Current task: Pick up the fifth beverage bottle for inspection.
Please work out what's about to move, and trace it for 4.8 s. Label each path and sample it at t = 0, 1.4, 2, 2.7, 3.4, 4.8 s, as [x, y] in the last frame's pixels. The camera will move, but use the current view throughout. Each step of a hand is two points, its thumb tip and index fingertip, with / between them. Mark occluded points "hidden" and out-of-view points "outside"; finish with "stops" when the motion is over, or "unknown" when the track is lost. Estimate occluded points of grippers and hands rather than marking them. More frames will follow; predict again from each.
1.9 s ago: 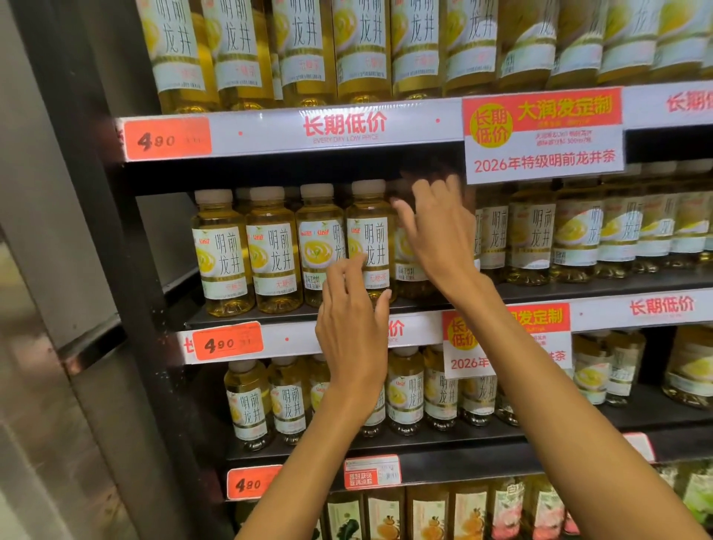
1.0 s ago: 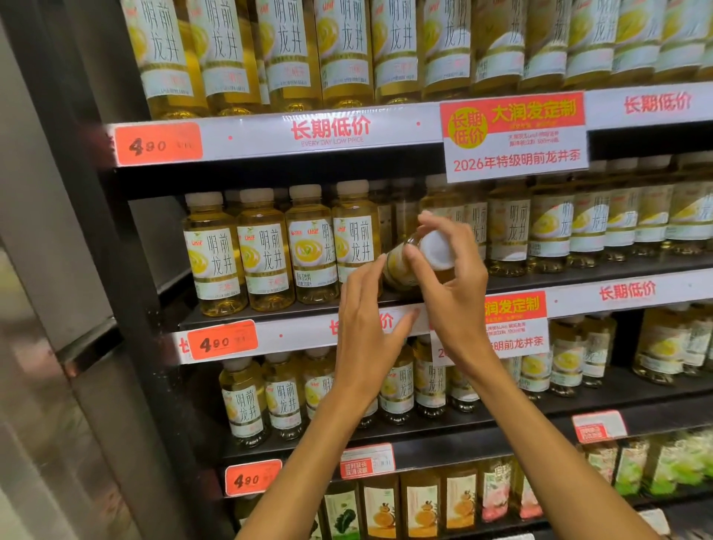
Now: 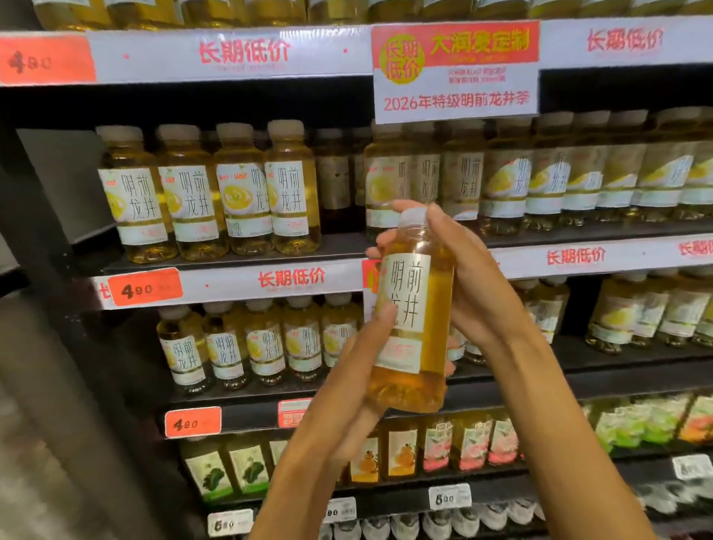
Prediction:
white-capped Longjing tea bottle: [413, 312] [489, 353] [486, 346] [490, 339] [485, 326] [487, 320]
left hand: [413, 315]/[435, 298] [510, 361]/[530, 354] [499, 347]/[533, 347] [502, 344]/[561, 361] [546, 360]/[533, 348] [502, 334]/[529, 331]
right hand: [423, 208]/[386, 205] [505, 248]/[453, 253] [491, 248]/[455, 267] [479, 248]/[453, 265] [508, 241]/[465, 232] [521, 228]/[493, 224]

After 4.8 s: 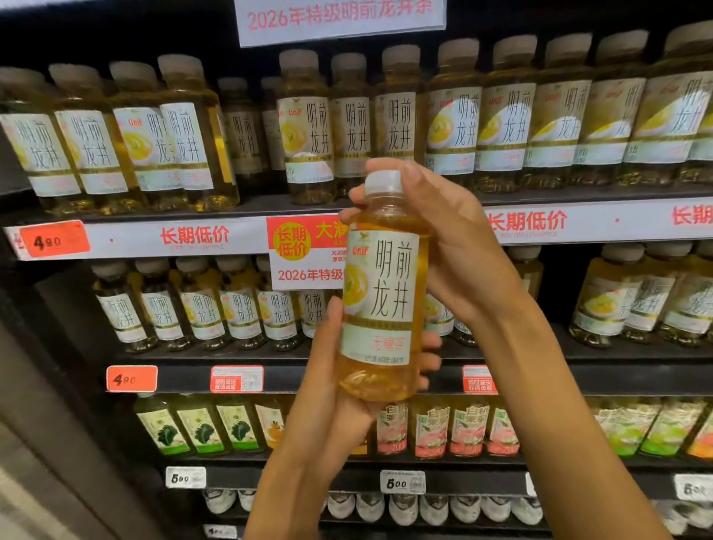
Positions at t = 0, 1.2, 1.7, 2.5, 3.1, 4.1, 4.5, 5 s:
white-capped Longjing tea bottle: [383, 289] [406, 307] [373, 307] [371, 313] [384, 310] [375, 286] [295, 203] [238, 143]
left hand: [355, 300]/[422, 304] [416, 358]/[428, 339] [411, 354]/[388, 319] [391, 364]/[362, 295] [378, 349]/[402, 318] [359, 317]/[407, 317] [323, 285]/[310, 233] [266, 212]/[219, 166]
right hand: [398, 171]/[364, 167] [422, 188]/[372, 176] [360, 206]/[341, 190] [387, 263]/[351, 236] [402, 185]/[356, 208] [377, 196]/[347, 190] [288, 130]/[293, 104] [242, 78]/[254, 66]

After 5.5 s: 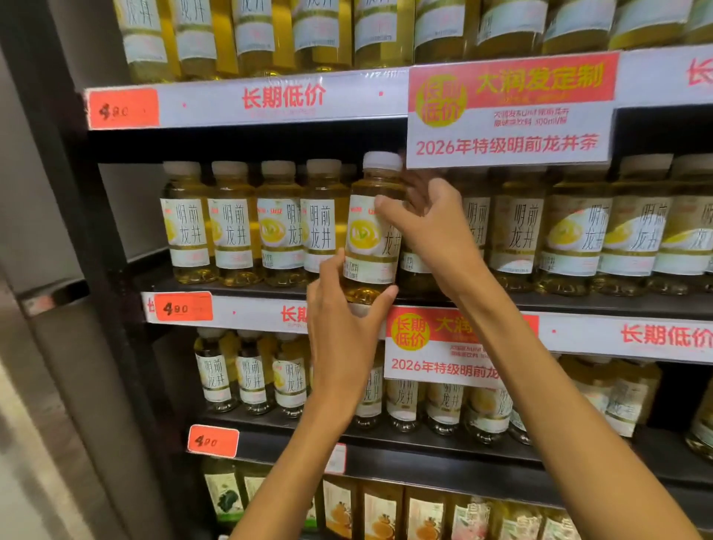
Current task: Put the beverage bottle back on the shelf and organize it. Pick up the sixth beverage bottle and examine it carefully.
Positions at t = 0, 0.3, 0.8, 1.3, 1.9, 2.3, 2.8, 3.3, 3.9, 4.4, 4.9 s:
white-capped Longjing tea bottle: [416, 258] [416, 258] [419, 245] [422, 232] [478, 239] [495, 296] [475, 382] [467, 393] [472, 448] [499, 430] [508, 427]
left hand: [395, 288]/[352, 252] [394, 281]/[345, 247] [388, 275]/[350, 247] [401, 275]/[381, 234] [465, 296]/[419, 231] [512, 371]/[471, 305] [480, 441]/[473, 390] [421, 418]/[492, 423] [427, 440]/[477, 435] [448, 404]/[529, 443] [475, 399]/[591, 461]
right hand: [376, 198]/[384, 181] [367, 205]/[392, 197] [362, 198]/[399, 209] [403, 197]/[433, 235] [484, 234]/[542, 198] [508, 245]/[541, 194] [470, 258]/[450, 254] [460, 272]/[442, 269] [456, 309]/[446, 317] [485, 297]/[468, 302] [497, 324]/[461, 329]

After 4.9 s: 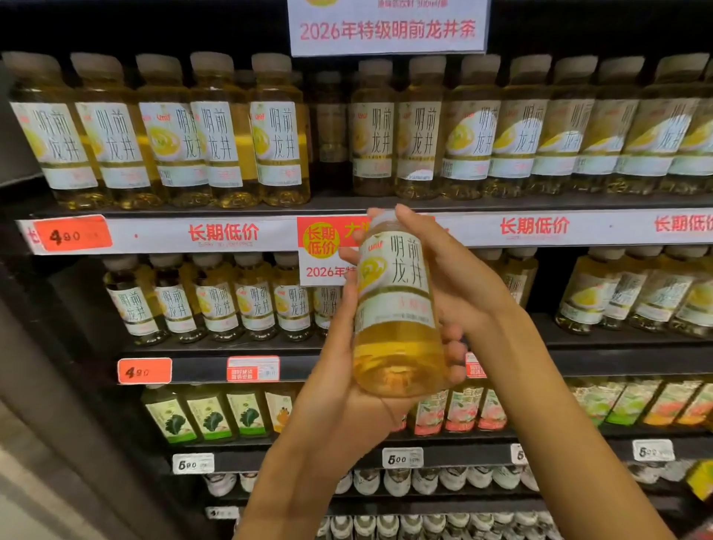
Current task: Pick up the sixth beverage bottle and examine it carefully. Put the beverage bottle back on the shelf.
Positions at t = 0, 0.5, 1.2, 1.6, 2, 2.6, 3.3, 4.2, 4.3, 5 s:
white-capped Longjing tea bottle: [396, 303] [421, 316] [383, 298] [404, 283] [402, 267] [406, 281] [400, 278] [347, 134] [342, 135] [333, 134]
left hand: [360, 277]/[450, 314] [446, 340]/[480, 342] [407, 341]/[375, 276] [425, 356]/[400, 297] [383, 296]/[393, 278] [377, 293]/[420, 295] [368, 282]/[428, 296] [367, 174]/[344, 151] [362, 175]/[332, 147] [352, 171]/[309, 154]
right hand: [385, 215]/[359, 226] [388, 217]/[368, 240] [378, 327]/[352, 256] [422, 205]/[379, 198] [428, 192]/[410, 176] [408, 187]/[386, 188] [407, 202]/[384, 183] [359, 74]/[355, 63] [353, 78]/[352, 58] [373, 118]/[385, 109]

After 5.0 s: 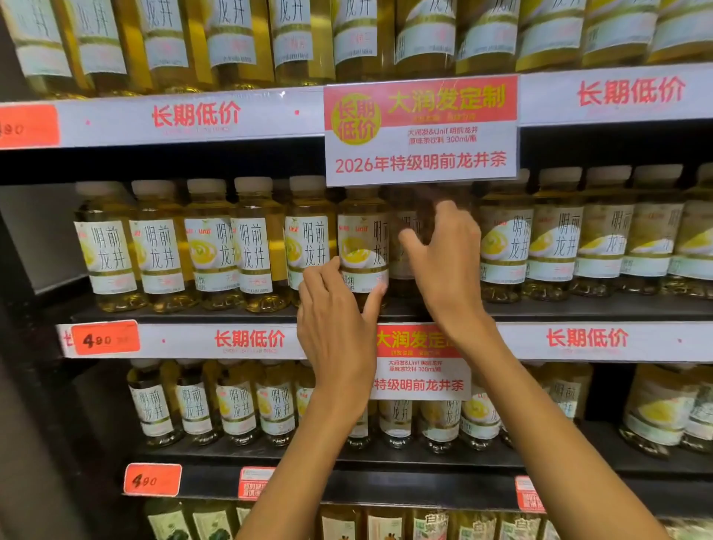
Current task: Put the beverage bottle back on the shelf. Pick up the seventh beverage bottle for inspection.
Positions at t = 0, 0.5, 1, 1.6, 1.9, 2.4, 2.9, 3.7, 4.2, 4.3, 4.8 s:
white-capped Longjing tea bottle: [403, 239] [403, 239] [404, 243] [408, 246] [412, 250] [425, 258] [457, 341] [540, 512] [528, 462] [527, 459] [517, 422]
left hand: [381, 277]/[338, 260] [379, 277]/[338, 264] [380, 275]/[338, 263] [378, 272]/[337, 261] [418, 289]/[380, 276] [455, 304]/[399, 281] [481, 393]/[440, 360] [539, 522]/[553, 485] [550, 521]/[542, 505] [556, 532]/[545, 502] [530, 530]/[506, 462]
right hand: [403, 227]/[415, 218] [422, 236]/[419, 240] [418, 226]/[420, 225] [403, 212]/[420, 198] [411, 213]/[430, 182] [427, 215]/[432, 194] [450, 261]/[422, 255] [501, 374]/[465, 349] [505, 337]/[451, 321] [501, 331]/[451, 316] [535, 317]/[477, 290]

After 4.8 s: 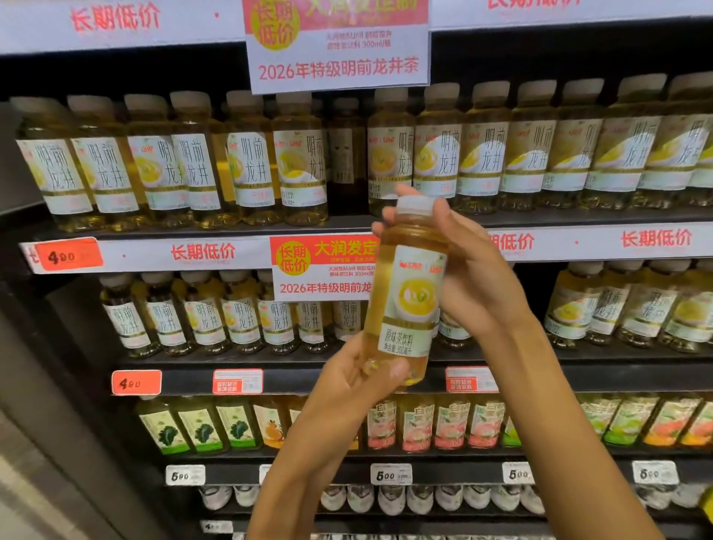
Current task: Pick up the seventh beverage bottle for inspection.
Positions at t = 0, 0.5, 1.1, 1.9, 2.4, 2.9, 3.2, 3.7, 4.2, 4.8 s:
white-capped Longjing tea bottle: [405, 289] [396, 283] [364, 224] [347, 164] [346, 161] stops
white-capped Longjing tea bottle: [390, 151] [390, 151] [390, 151] [390, 151] [390, 151] [390, 151] [385, 150] [399, 147] [423, 204] [416, 324]
left hand: [412, 367]/[409, 332] [377, 320]/[432, 334] [375, 271]/[366, 258] [373, 209]/[331, 190] [360, 206]/[328, 185] [365, 201]/[335, 166] [367, 202]/[329, 168] [416, 202]/[373, 176] [416, 250]/[419, 232] [385, 328]/[435, 336]
right hand: [427, 206]/[389, 191] [425, 200]/[377, 204] [385, 157]/[368, 160] [338, 122]/[367, 114] [345, 147]/[367, 112] [392, 145]/[412, 125] [390, 138]/[413, 121] [407, 124]/[430, 95] [453, 151]/[434, 153] [436, 238]/[396, 241]

